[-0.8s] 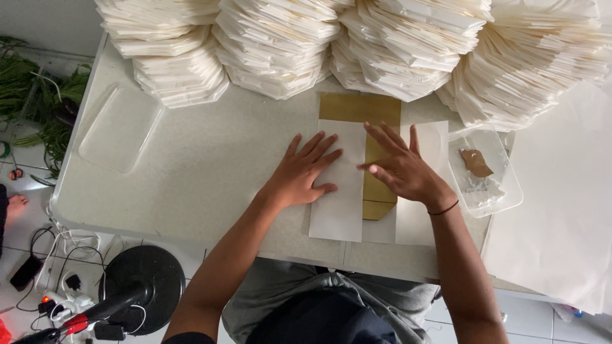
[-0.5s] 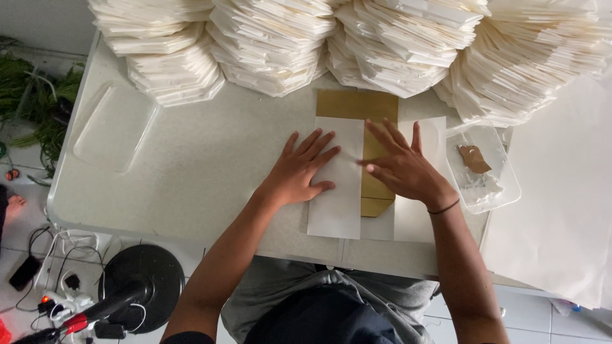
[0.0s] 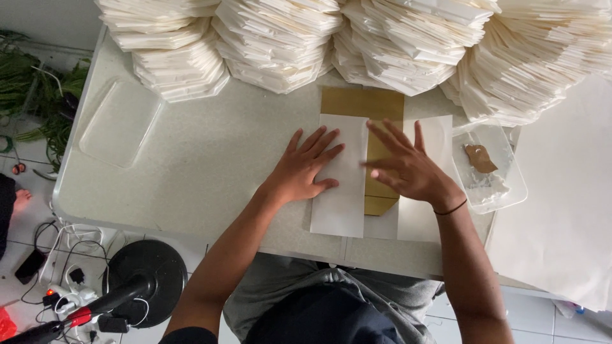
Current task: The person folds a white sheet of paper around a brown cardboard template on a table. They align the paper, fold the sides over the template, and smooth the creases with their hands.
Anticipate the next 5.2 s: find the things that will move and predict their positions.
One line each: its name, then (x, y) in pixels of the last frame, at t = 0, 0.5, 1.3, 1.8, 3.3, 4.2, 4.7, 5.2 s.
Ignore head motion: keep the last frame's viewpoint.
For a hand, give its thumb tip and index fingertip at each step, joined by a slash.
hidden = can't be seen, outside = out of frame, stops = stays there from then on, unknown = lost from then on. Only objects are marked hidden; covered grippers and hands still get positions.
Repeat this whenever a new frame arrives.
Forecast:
right hand: (370, 173)/(361, 171) (368, 181)/(365, 163) (481, 197)/(498, 168) (476, 215)/(486, 190) (366, 185)/(365, 166) (371, 200)/(362, 185) (378, 199)/(365, 184) (369, 212)/(359, 190)

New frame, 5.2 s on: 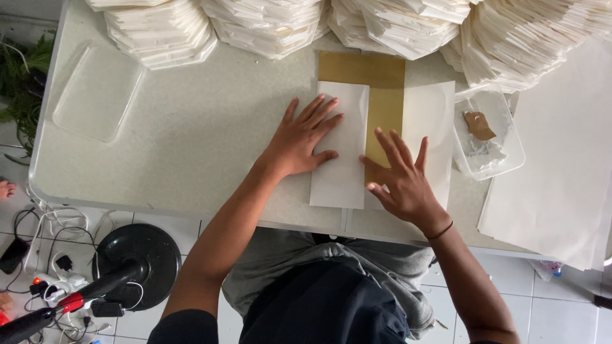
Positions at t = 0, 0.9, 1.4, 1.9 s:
right hand: (366, 185)/(355, 164) (348, 196)/(357, 169) (351, 209)/(361, 191) (342, 213)/(360, 186)

